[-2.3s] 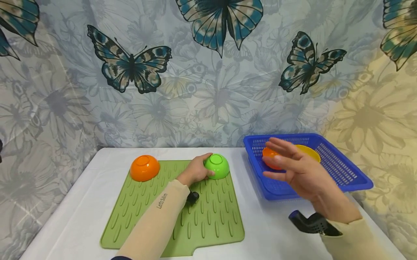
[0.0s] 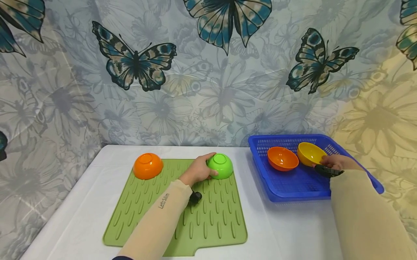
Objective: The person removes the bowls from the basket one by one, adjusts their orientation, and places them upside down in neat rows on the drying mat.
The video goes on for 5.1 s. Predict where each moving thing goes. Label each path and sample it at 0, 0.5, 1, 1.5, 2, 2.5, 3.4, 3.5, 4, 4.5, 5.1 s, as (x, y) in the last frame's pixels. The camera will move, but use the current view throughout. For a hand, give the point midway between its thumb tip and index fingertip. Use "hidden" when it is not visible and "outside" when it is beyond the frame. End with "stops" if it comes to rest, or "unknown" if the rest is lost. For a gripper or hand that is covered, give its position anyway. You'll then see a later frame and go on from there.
yellow plastic bowl: hidden hidden hidden (300, 154) (278, 169) (260, 183) (223, 193) (220, 194) (210, 194) (202, 186) (200, 183)
left hand: (223, 163) (223, 163) (223, 163) (223, 164) (223, 163) (220, 160) (212, 191) (212, 193) (206, 194) (199, 188) (201, 189)

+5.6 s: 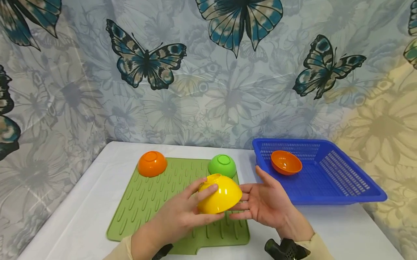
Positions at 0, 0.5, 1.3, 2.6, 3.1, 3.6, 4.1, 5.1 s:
yellow plastic bowl: (220, 194) (224, 209) (226, 201) (203, 201) (172, 192) (143, 197) (137, 205) (136, 209)
left hand: (219, 212) (226, 236) (221, 202) (200, 192) (169, 190) (139, 195) (132, 203) (131, 205)
right hand: (247, 179) (242, 192) (241, 191) (217, 195) (186, 188) (157, 195) (150, 202) (151, 206)

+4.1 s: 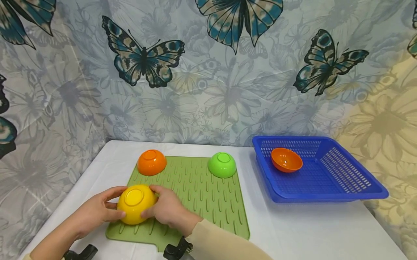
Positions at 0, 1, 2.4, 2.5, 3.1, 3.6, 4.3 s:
left hand: (132, 202) (130, 204) (139, 206) stops
right hand: (149, 201) (151, 205) (191, 182) (198, 179) (311, 136) (326, 143) (305, 154)

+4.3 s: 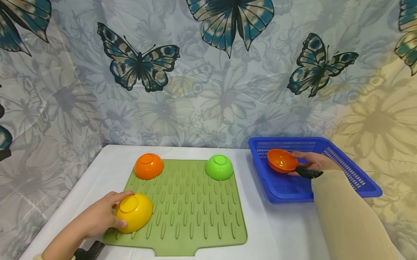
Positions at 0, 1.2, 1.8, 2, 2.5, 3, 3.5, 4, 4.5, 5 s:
orange plastic bowl: (283, 161) (284, 157) (285, 154) (280, 157) (270, 170) (259, 183) (236, 198) (226, 202) (220, 198) (213, 196)
left hand: (136, 210) (136, 210) (135, 210) (135, 210) (136, 209) (141, 205) (206, 205) (218, 202) (214, 199) (212, 213)
right hand: (300, 155) (302, 158) (301, 153) (297, 156) (285, 168) (275, 179) (254, 195) (242, 200) (246, 188) (252, 184)

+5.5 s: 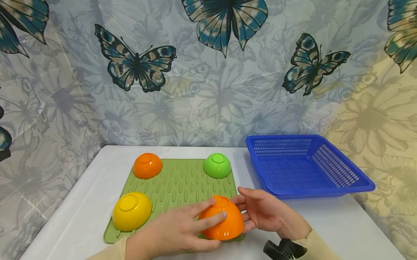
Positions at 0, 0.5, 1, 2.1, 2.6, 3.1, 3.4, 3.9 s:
orange plastic bowl: (222, 218) (222, 223) (222, 209) (219, 204) (219, 203) (221, 206) (222, 207) hidden
left hand: (219, 242) (220, 250) (215, 202) (213, 195) (216, 196) (218, 199) (220, 200) unknown
right hand: (238, 198) (233, 206) (235, 196) (234, 200) (235, 201) (237, 204) (237, 206) unknown

